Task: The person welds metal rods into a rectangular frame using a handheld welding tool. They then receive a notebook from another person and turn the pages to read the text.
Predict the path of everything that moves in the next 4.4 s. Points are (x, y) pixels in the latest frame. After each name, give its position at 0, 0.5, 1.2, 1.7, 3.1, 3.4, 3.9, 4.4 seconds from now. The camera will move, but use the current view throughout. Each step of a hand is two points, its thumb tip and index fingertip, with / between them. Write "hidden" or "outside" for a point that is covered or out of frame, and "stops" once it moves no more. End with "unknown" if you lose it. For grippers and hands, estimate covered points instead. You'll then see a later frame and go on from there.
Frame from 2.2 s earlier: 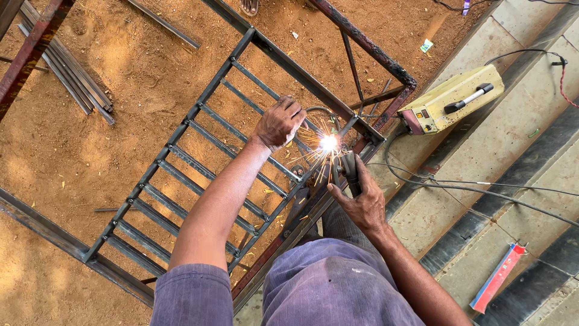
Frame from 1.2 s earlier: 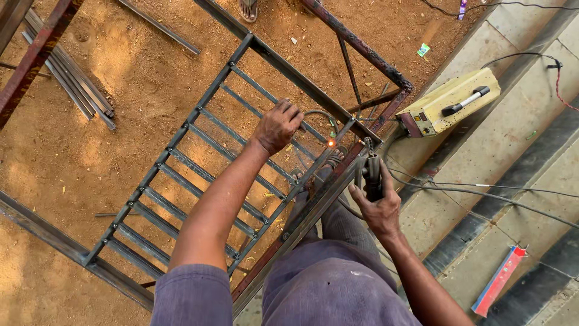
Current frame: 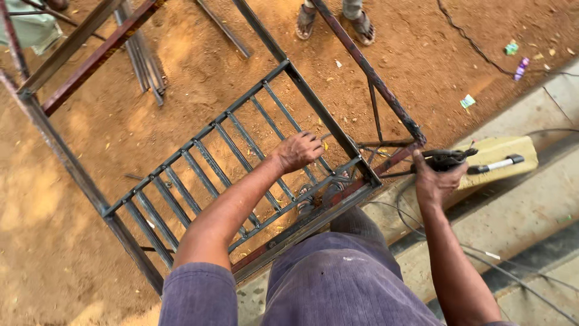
black welding electrode holder: (443, 160) (434, 156) (434, 142) (436, 136) (434, 142) (436, 143) (432, 147) (432, 150)
short square metal rod: hidden hidden outside outside (289, 132) (290, 134) stops
left hand: (314, 150)/(314, 150) (311, 153)/(312, 152) (292, 114)/(295, 114) (229, 78)/(238, 84) (287, 125)/(289, 135) (290, 128)/(290, 135) (290, 131)/(289, 140) (290, 133)/(289, 139)
right hand: (414, 157)/(456, 160) (411, 145)/(442, 152) (412, 151)/(431, 152) (414, 148)/(430, 150) (410, 136)/(430, 136) (409, 135)/(430, 137) (411, 142)/(432, 143) (392, 168)/(398, 171)

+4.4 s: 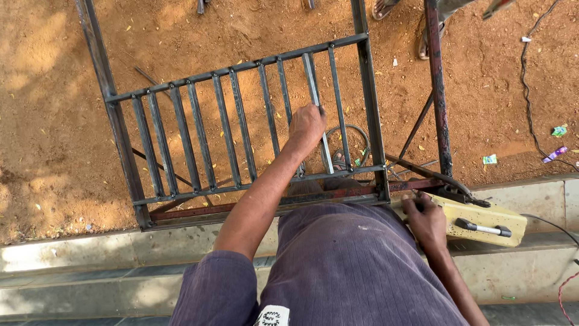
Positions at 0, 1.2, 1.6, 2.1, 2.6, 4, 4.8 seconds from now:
left hand: (324, 110)/(319, 116) (327, 111)/(322, 117) (328, 109)/(320, 116) (330, 111)/(323, 117) (324, 90)/(318, 94) (328, 90)/(321, 94) (329, 92)/(321, 94)
right hand: (402, 190)/(404, 195) (380, 181)/(386, 183) (334, 159)/(347, 160) (323, 151)/(329, 153) (324, 150)/(331, 154) (323, 156)/(334, 156) (376, 182)/(386, 194)

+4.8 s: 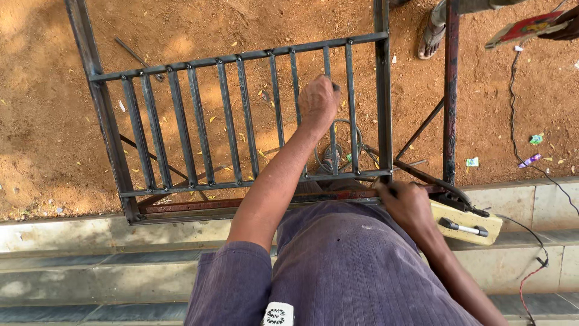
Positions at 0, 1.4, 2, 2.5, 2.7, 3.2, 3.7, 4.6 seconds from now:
black welding electrode holder: (455, 201) (569, 135) (371, 54) (354, 64) (353, 65) (353, 67) (352, 66) (377, 61)
left hand: (337, 88)/(328, 89) (337, 93)/(325, 96) (338, 93)/(333, 102) (340, 99)/(333, 102) (341, 99)/(333, 101) (341, 98)/(334, 101) (337, 106)/(335, 116) (341, 101)/(333, 102)
right hand: (378, 184)/(385, 196) outside/(547, 127) (363, 80)/(386, 47) (346, 96)/(369, 55) (347, 97)/(370, 58) (346, 99)/(369, 60) (345, 99)/(369, 59) (363, 93)/(396, 54)

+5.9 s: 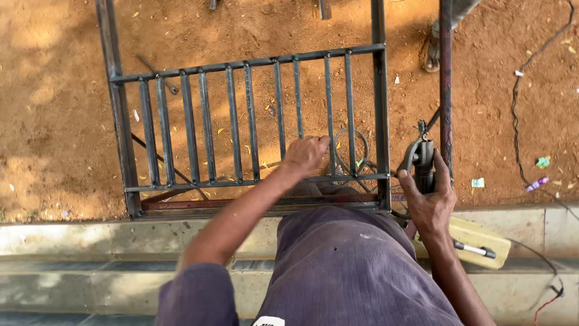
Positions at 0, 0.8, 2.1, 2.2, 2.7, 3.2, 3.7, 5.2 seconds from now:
black welding electrode holder: (422, 163) (380, 217) (333, 211) stops
left hand: (322, 146)/(322, 144) (326, 151)/(331, 149) (343, 149)/(344, 149) (341, 150)/(344, 150) (340, 151)/(342, 151) (339, 150)/(338, 151) (339, 149)/(340, 151) (340, 152)/(344, 153)
right hand: (403, 175)/(438, 153) (357, 227)/(397, 211) (316, 216)/(355, 207) stops

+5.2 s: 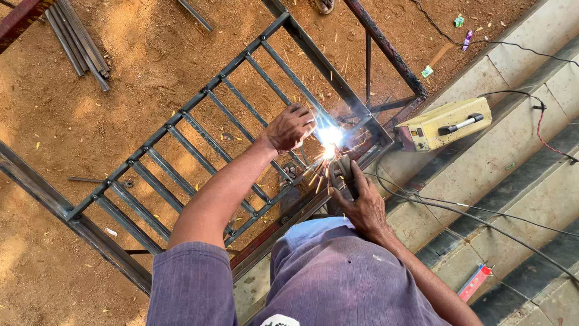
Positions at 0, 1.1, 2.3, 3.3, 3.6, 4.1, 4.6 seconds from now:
black welding electrode holder: (344, 176) (438, 156) (433, 49) (419, 60) stops
left hand: (310, 124)/(314, 122) (307, 128)/(310, 125) (294, 131)/(299, 127) (300, 122)/(301, 122) (294, 115)/(305, 102) (241, 188)/(236, 181) (223, 186)/(194, 189)
right hand: (331, 192)/(355, 160) (420, 176)/(437, 159) (402, 76)/(438, 43) (409, 98)/(428, 85) (417, 128)/(439, 115) (375, 194)/(383, 188) (359, 175)/(358, 163)

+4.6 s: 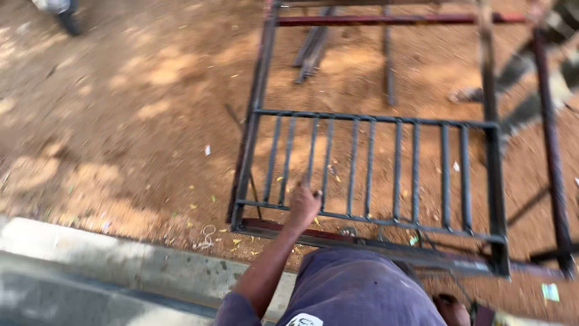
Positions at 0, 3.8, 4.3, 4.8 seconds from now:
right hand: (415, 293)/(421, 284) (504, 254)/(486, 243) outside outside

